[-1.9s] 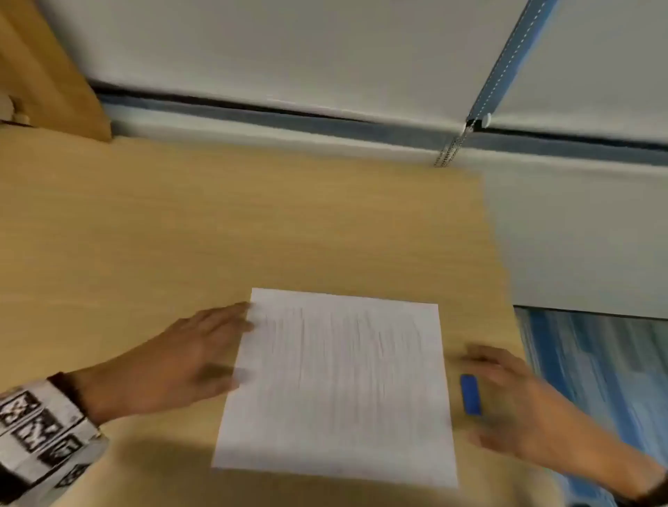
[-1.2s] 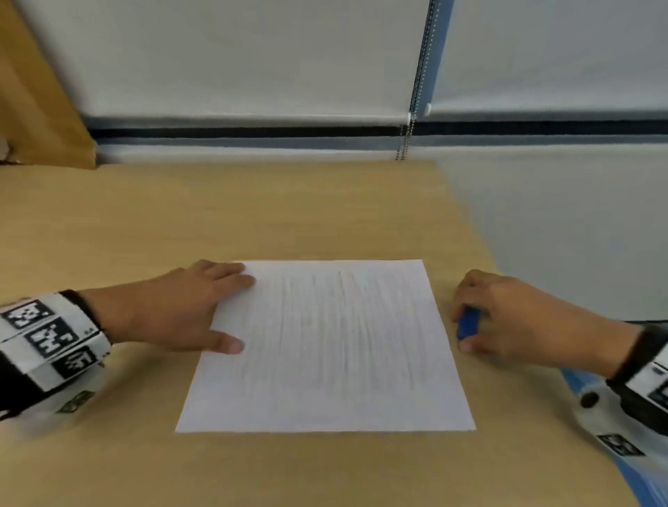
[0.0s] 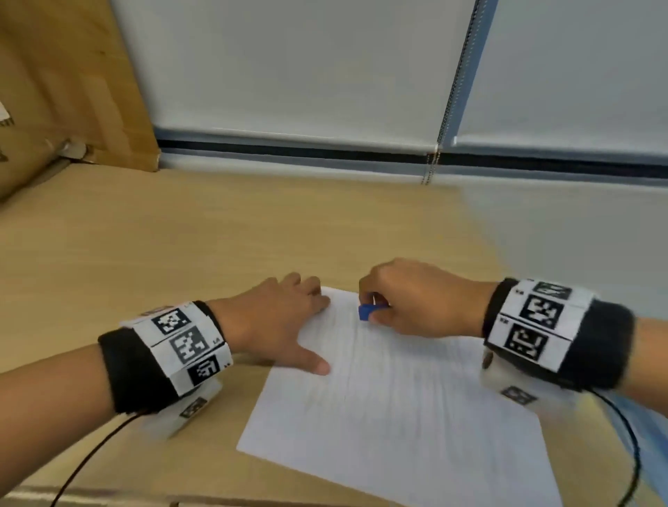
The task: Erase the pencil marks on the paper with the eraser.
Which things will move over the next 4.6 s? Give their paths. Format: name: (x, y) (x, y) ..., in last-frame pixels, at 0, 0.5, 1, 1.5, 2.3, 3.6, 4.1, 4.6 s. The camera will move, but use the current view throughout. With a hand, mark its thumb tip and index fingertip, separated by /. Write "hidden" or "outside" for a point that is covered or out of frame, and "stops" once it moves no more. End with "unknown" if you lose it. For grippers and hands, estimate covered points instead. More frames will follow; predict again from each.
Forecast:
blue eraser: (371, 312) (401, 343) (348, 307) (343, 315) (345, 327) (349, 337) (353, 310) (350, 318)
white paper sheet with pencil marks: (402, 387) (431, 387) stops
left hand: (334, 370)/(328, 306) (340, 382)/(344, 305) (325, 401)/(344, 292) (322, 403)/(342, 293) (318, 403)/(339, 296) stops
right hand: (372, 306)/(368, 305) (398, 348)/(382, 341) (340, 310)/(343, 308) (338, 321)/(339, 320) (341, 330)/(344, 332) (345, 342)/(347, 340) (348, 316)/(347, 315) (345, 323)/(345, 321)

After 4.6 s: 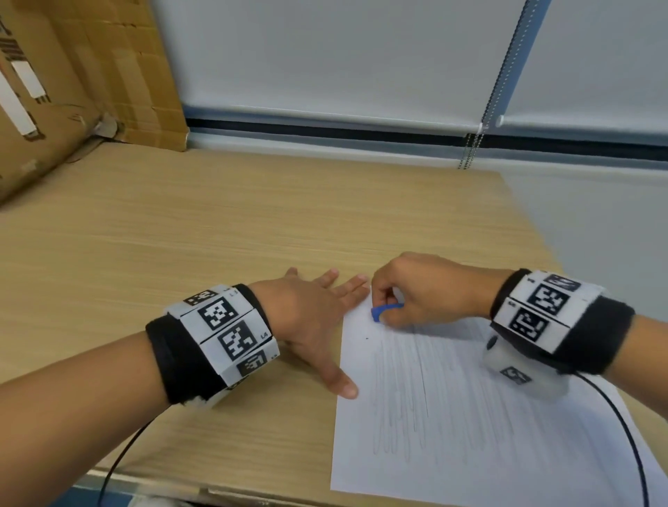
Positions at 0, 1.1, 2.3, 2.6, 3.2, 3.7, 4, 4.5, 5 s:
blue eraser: (385, 310) (384, 368) (390, 443) (391, 417) (385, 384) (388, 315) (388, 323) (389, 332) (388, 317)
left hand: (348, 400)/(368, 285) (349, 407)/(369, 291) (344, 433)/(369, 302) (345, 432)/(369, 302) (346, 435)/(368, 297) stops
right hand: (380, 316)/(380, 314) (373, 375)/(378, 373) (377, 447)/(376, 440) (382, 423)/(382, 417) (380, 394)/(382, 391) (383, 322)/(385, 321) (384, 327)/(389, 325) (386, 336)/(387, 333) (386, 324)/(388, 320)

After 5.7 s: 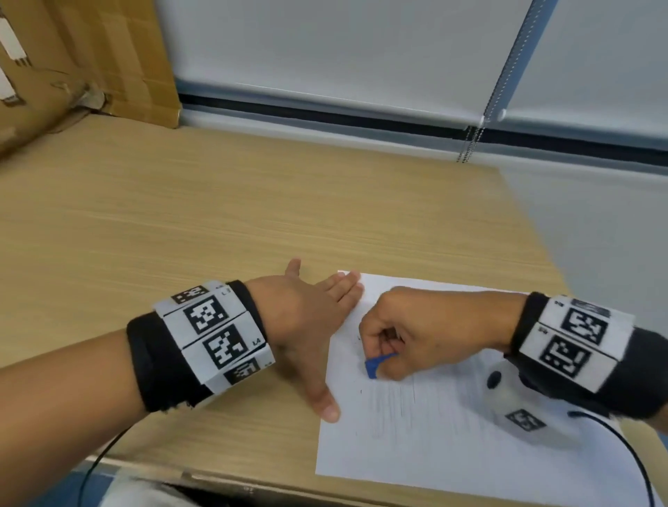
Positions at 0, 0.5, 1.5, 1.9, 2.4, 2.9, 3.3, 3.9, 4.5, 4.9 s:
blue eraser: (378, 364) (368, 335) (366, 362) (374, 385) (384, 422) (368, 318) (372, 304) (383, 307) (385, 309) (385, 282)
right hand: (374, 368)/(378, 364) (363, 335)/(367, 331) (362, 362)/(365, 360) (365, 383)/(368, 379) (373, 420)/(380, 418) (361, 319)/(368, 317) (369, 305)/(376, 304) (377, 305)/(378, 298) (378, 308)/(379, 303) (377, 283)/(380, 279)

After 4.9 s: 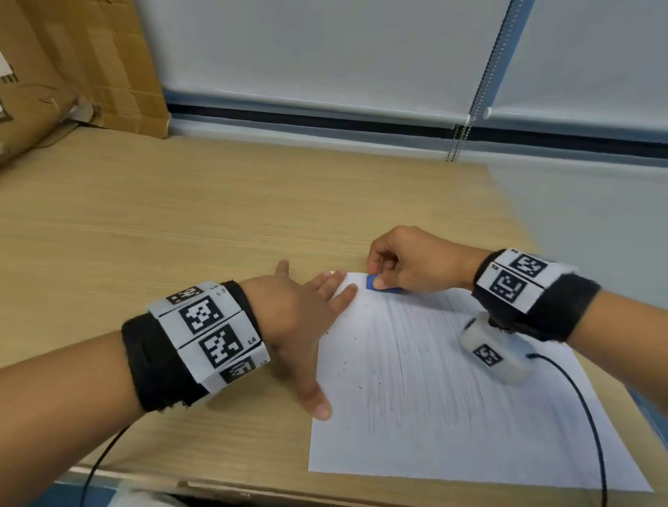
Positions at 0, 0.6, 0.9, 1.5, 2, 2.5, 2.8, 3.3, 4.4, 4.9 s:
blue eraser: (376, 283) (376, 301) (379, 303) (369, 333) (367, 386) (368, 368) (375, 373) (376, 384) (377, 337) (381, 367)
right hand: (368, 284)/(371, 280) (370, 303)/(372, 299) (374, 304)/(376, 299) (365, 331)/(367, 328) (364, 385)/(364, 381) (365, 375)/(363, 369) (372, 377)/(372, 374) (372, 389)/(371, 386) (374, 338)/(374, 335) (378, 364)/(378, 363)

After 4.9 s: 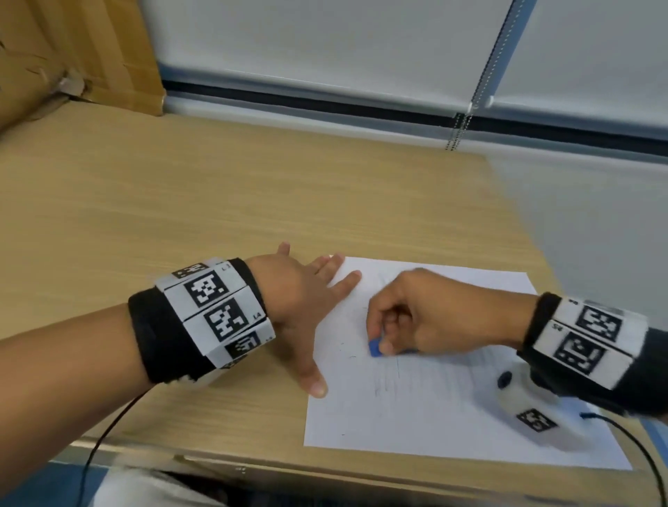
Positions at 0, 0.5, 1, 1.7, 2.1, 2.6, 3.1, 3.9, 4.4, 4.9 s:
blue eraser: (377, 347) (372, 309) (381, 330) (388, 334) (369, 309) (376, 384) (382, 395) (372, 273) (379, 300) (374, 279)
left hand: (315, 396)/(356, 267) (314, 397)/(357, 268) (314, 397)/(356, 267) (329, 388)/(352, 268) (344, 405)/(358, 273) stops
right hand: (374, 345)/(374, 343) (366, 310)/(373, 307) (375, 327)/(382, 326) (382, 330)/(384, 325) (361, 309)/(374, 308) (367, 380)/(374, 375) (375, 396)/(380, 392) (365, 274)/(372, 274) (375, 297)/(380, 297) (369, 283)/(375, 280)

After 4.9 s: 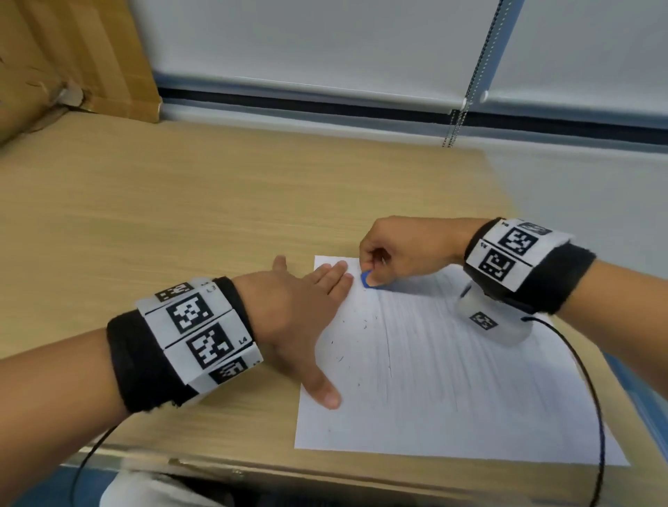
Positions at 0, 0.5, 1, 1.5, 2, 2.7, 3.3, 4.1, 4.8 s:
blue eraser: (367, 279) (384, 314) (374, 277) (386, 301) (382, 290) (387, 295) (387, 276) (384, 266) (389, 289)
left hand: (336, 405)/(348, 270) (333, 407)/(351, 272) (334, 404)/(352, 273) (331, 406)/(352, 272) (332, 404)/(350, 271) (332, 405)/(352, 272) (361, 357)/(358, 273) (358, 375)/(362, 268) (357, 378)/(361, 277)
right hand: (362, 283)/(368, 280) (378, 315)/(382, 314) (369, 277)/(374, 276) (378, 300)/(380, 298) (374, 286)/(377, 283) (377, 294)/(381, 289) (377, 282)/(377, 269) (373, 268)/(381, 267) (380, 290)/(389, 290)

